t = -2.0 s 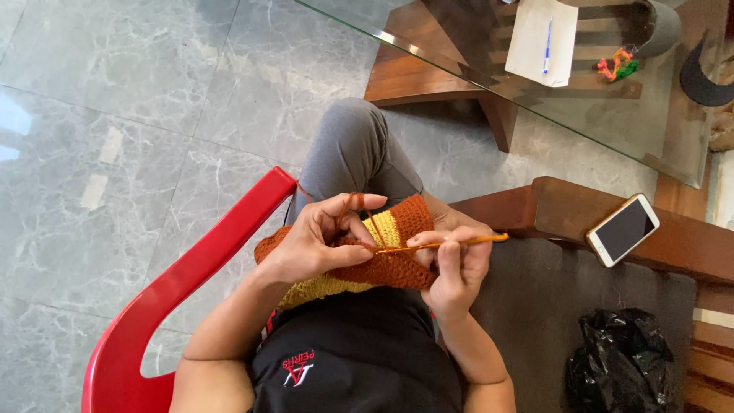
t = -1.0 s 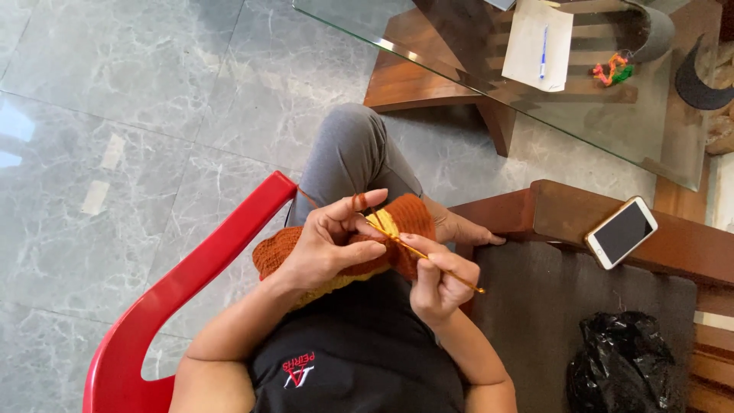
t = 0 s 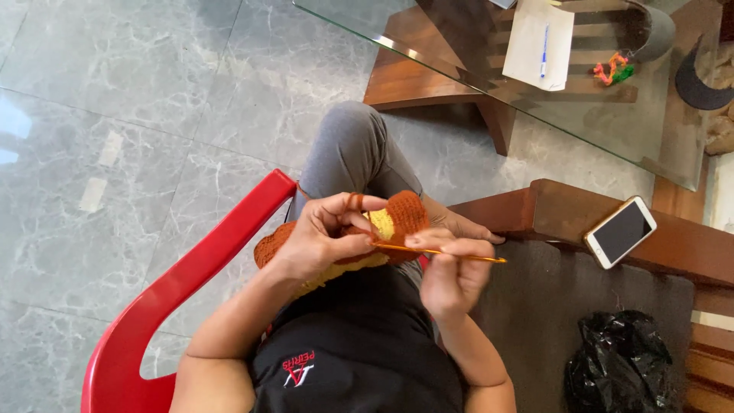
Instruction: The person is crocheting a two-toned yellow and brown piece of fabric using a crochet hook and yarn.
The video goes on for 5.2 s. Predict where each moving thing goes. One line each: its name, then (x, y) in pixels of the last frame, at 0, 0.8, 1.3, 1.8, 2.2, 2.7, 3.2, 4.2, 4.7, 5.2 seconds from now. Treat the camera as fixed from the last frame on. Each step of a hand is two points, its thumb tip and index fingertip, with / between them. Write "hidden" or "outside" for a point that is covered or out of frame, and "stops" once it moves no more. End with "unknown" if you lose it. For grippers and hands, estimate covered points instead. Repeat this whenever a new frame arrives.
orange crochet hook: (438, 252) (426, 245) (406, 260) (437, 271) (445, 268) (423, 238) (429, 239) (428, 239) (436, 242) (392, 252)
left hand: (380, 243)/(383, 204) (353, 224)/(331, 233) (399, 254)/(381, 183) (367, 259)/(386, 208) (373, 273)/(391, 231) (396, 260)/(401, 210) (352, 214)/(353, 240) (370, 244)/(377, 190) (369, 245)/(375, 197) (374, 248)/(374, 191)
right hand: (446, 255)/(446, 252) (439, 240)/(441, 240) (394, 265)/(401, 274) (444, 279)/(450, 275) (453, 272)/(456, 268) (435, 236)/(437, 238) (444, 232)/(441, 233) (434, 240)/(437, 241) (446, 240)/(449, 242) (392, 262)/(395, 268)

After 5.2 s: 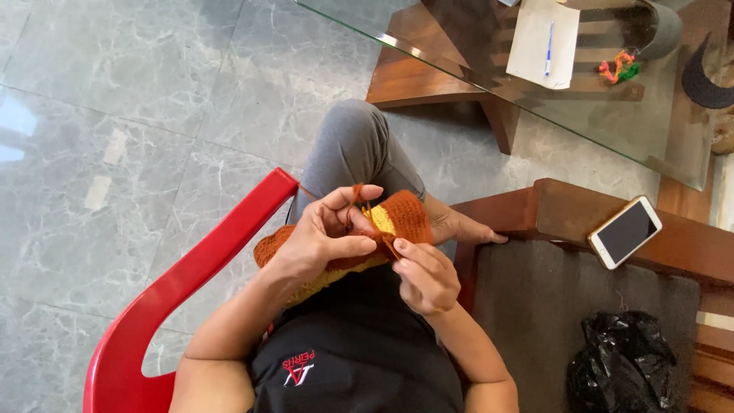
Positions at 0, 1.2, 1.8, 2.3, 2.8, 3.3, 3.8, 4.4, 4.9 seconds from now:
orange crochet hook: (395, 252) (427, 269) (398, 262) (392, 238) (416, 263) (440, 249) (400, 254) (429, 266) (416, 268)
left hand: (377, 249)/(376, 191) (372, 239)/(372, 210) (376, 245)/(359, 175) (382, 237)/(324, 164) (376, 236)/(344, 159) (373, 228)/(347, 163) (383, 239)/(314, 166) (379, 230)/(331, 155) (372, 225)/(359, 168)
right hand: (395, 263)/(397, 269) (417, 260)/(427, 268) (400, 279)/(405, 284) (389, 251)/(393, 256) (418, 267)/(424, 269) (451, 246)/(452, 254) (398, 272)/(401, 274) (430, 274)/(434, 271) (410, 274)/(407, 274)

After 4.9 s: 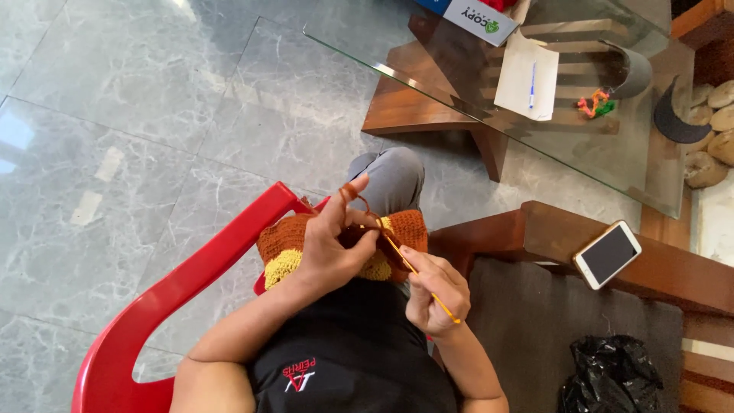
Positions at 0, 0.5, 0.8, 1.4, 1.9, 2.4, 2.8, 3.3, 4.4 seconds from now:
orange crochet hook: (417, 273) (435, 254) (402, 271) (415, 242) (425, 239) (415, 241) (432, 244) (431, 234) (393, 250)
left hand: (375, 233)/(365, 178) (377, 238)/(382, 200) (376, 228)/(369, 185) (390, 249)/(363, 171) (366, 212)/(323, 148) (376, 246)/(370, 163) (382, 250)/(380, 186) (374, 244)/(381, 197) (384, 250)/(363, 177)
right hand: (412, 277)/(408, 278) (441, 253)/(444, 263) (404, 287)/(401, 286) (417, 248)/(414, 247) (428, 241)/(423, 240) (424, 244)/(415, 241) (437, 243)/(432, 243) (448, 230)/(440, 231) (394, 256)/(388, 259)

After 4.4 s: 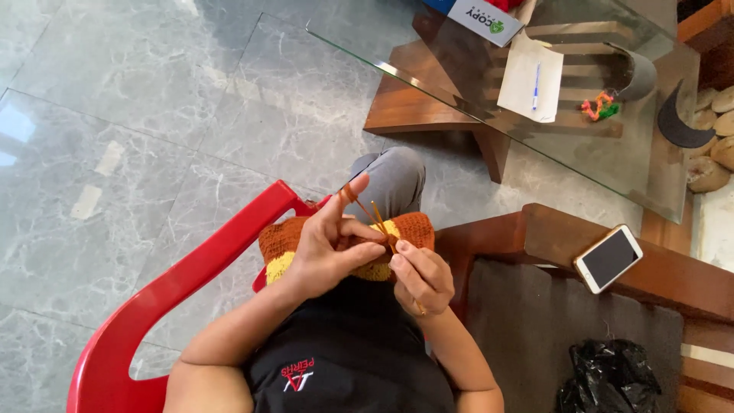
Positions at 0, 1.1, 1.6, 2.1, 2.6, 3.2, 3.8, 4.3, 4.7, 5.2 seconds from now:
orange crochet hook: (395, 252) (433, 235) (429, 255) (400, 247) (444, 256) (430, 244) (399, 244) (427, 283) (440, 261) (424, 256)
left hand: (385, 252)/(365, 178) (373, 241)/(379, 227) (394, 258)/(390, 181) (393, 257)/(391, 192) (381, 245)/(383, 205) (346, 205)/(331, 215) (399, 253)/(370, 179) (368, 251)/(377, 189) (390, 258)/(390, 199) (381, 252)/(386, 202)
right hand: (396, 259)/(390, 261) (438, 232)/(434, 234) (433, 256)/(434, 252) (401, 262)/(401, 260) (450, 257)/(450, 256) (438, 242)/(439, 243) (399, 257)/(399, 260) (432, 285)/(427, 285) (446, 264)/(443, 262) (432, 254)/(429, 259)

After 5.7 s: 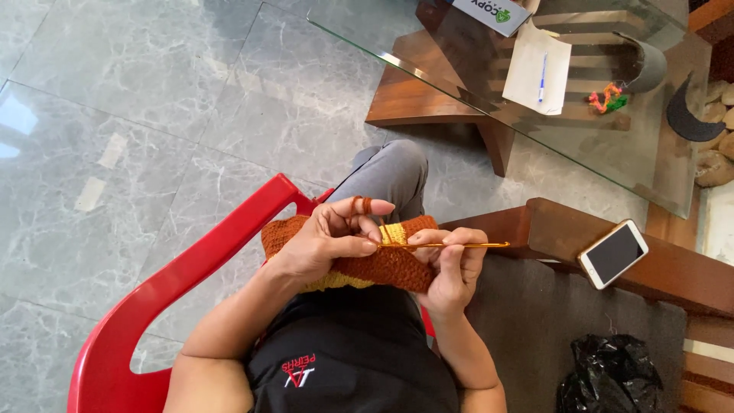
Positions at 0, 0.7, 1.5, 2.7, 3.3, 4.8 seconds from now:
orange crochet hook: (443, 245) (404, 267) (423, 241) (445, 253) (434, 263) (451, 267)
left hand: (378, 249)/(388, 204) (385, 236)/(381, 195) (394, 259)/(390, 231) (407, 264)/(402, 190) (384, 245)/(384, 199) (369, 262)/(395, 196)
right hand: (461, 245)/(455, 245) (394, 268)/(397, 272) (430, 239)/(431, 241) (456, 249)/(462, 255) (437, 268)/(441, 269) (466, 271)/(466, 269)

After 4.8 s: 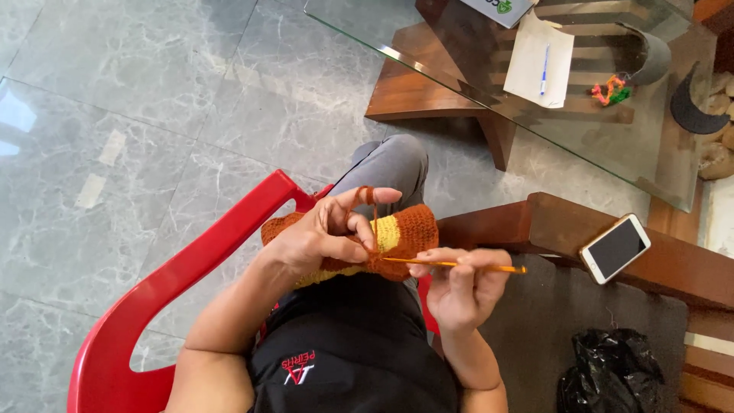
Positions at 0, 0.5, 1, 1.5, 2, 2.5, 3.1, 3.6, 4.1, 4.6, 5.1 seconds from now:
orange crochet hook: (452, 264) (410, 246) (431, 234) (438, 250) (435, 266) (386, 234) (437, 267) (423, 237) (427, 253) (394, 245) (442, 256)
left hand: (369, 260)/(394, 192) (400, 262)/(387, 175) (374, 256)/(386, 201) (372, 244)/(383, 201) (371, 238)/(380, 206) (383, 236)/(370, 176) (372, 244)/(374, 216) (359, 217)/(351, 214) (386, 257)/(354, 155) (395, 262)/(362, 164) (376, 242)/(377, 184)
right hand: (466, 268)/(466, 266) (407, 256)/(412, 261) (445, 230)/(444, 230) (442, 245)/(445, 249) (428, 256)/(430, 263) (386, 247)/(387, 256) (442, 272)/(449, 270) (431, 230)/(437, 232) (434, 254)/(446, 257) (394, 256)/(398, 266) (455, 261)/(456, 261)

